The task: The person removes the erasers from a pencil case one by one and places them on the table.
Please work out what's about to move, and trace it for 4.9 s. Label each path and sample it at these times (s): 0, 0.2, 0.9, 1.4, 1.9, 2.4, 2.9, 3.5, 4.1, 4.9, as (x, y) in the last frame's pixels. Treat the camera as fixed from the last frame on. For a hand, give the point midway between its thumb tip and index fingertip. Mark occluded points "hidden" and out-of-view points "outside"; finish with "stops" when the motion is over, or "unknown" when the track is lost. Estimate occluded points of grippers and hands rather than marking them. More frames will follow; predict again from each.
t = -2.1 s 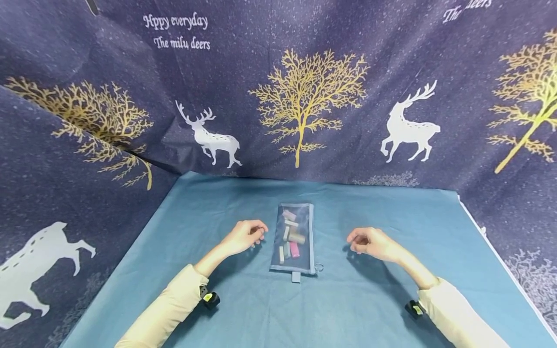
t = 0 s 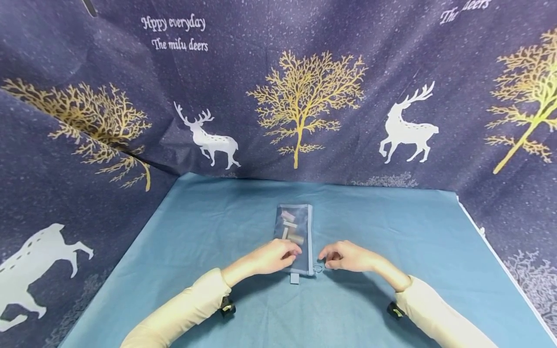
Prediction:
left hand: (298, 257) (300, 258) (306, 260) (306, 260) (304, 269) (305, 272) (303, 273) stops
right hand: (322, 265) (320, 267) (317, 272) (316, 268) (317, 266) (318, 267) (317, 266) (316, 260) (316, 251) (315, 232)

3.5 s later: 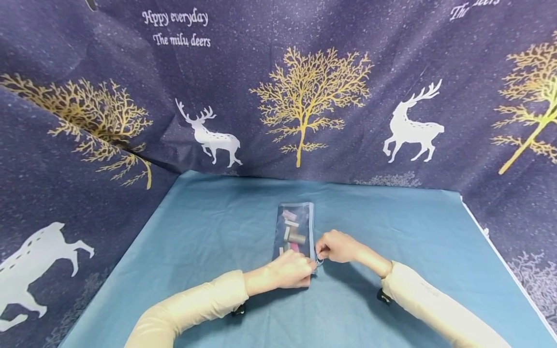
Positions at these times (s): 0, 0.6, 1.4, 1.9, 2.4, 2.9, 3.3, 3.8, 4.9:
left hand: (305, 275) (302, 274) (302, 273) (302, 273) (303, 274) (303, 274) (301, 277) (308, 278) (316, 248)
right hand: (319, 260) (318, 251) (318, 232) (317, 222) (315, 218) (316, 207) (317, 206) (314, 211) (318, 226)

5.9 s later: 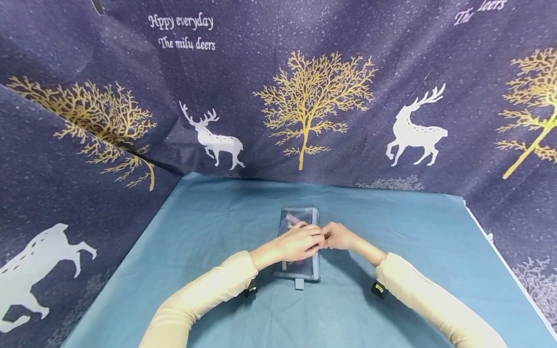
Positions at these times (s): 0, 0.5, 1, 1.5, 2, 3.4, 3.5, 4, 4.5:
left hand: (320, 249) (318, 248) (315, 245) (308, 241) stops
right hand: (319, 247) (315, 249) (315, 251) (313, 250) (312, 251) stops

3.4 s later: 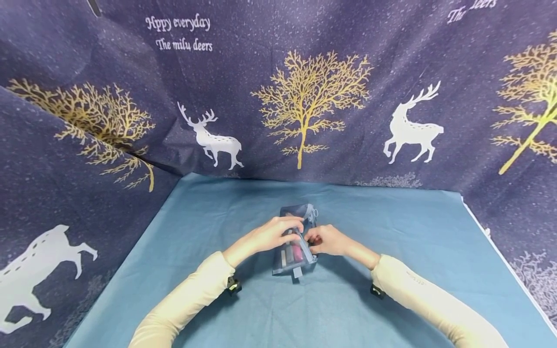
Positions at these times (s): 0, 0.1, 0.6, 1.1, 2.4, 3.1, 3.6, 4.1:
right hand: (307, 247) (307, 247) (305, 246) (307, 248) (309, 243) (309, 241) (313, 240) (318, 238)

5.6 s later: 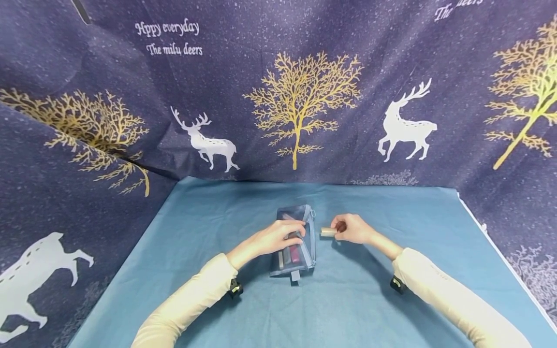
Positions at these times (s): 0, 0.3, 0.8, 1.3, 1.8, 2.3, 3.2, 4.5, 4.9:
right hand: (333, 235) (336, 233) (339, 232) (340, 231) (340, 231) (336, 223) (330, 224) (323, 231) (319, 233)

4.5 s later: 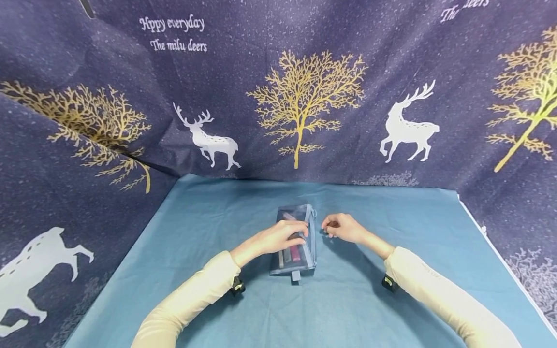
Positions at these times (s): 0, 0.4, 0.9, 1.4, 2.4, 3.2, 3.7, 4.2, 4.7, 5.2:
right hand: (323, 230) (320, 233) (316, 237) (310, 241) (307, 247) (301, 243) (301, 239) (306, 248) stops

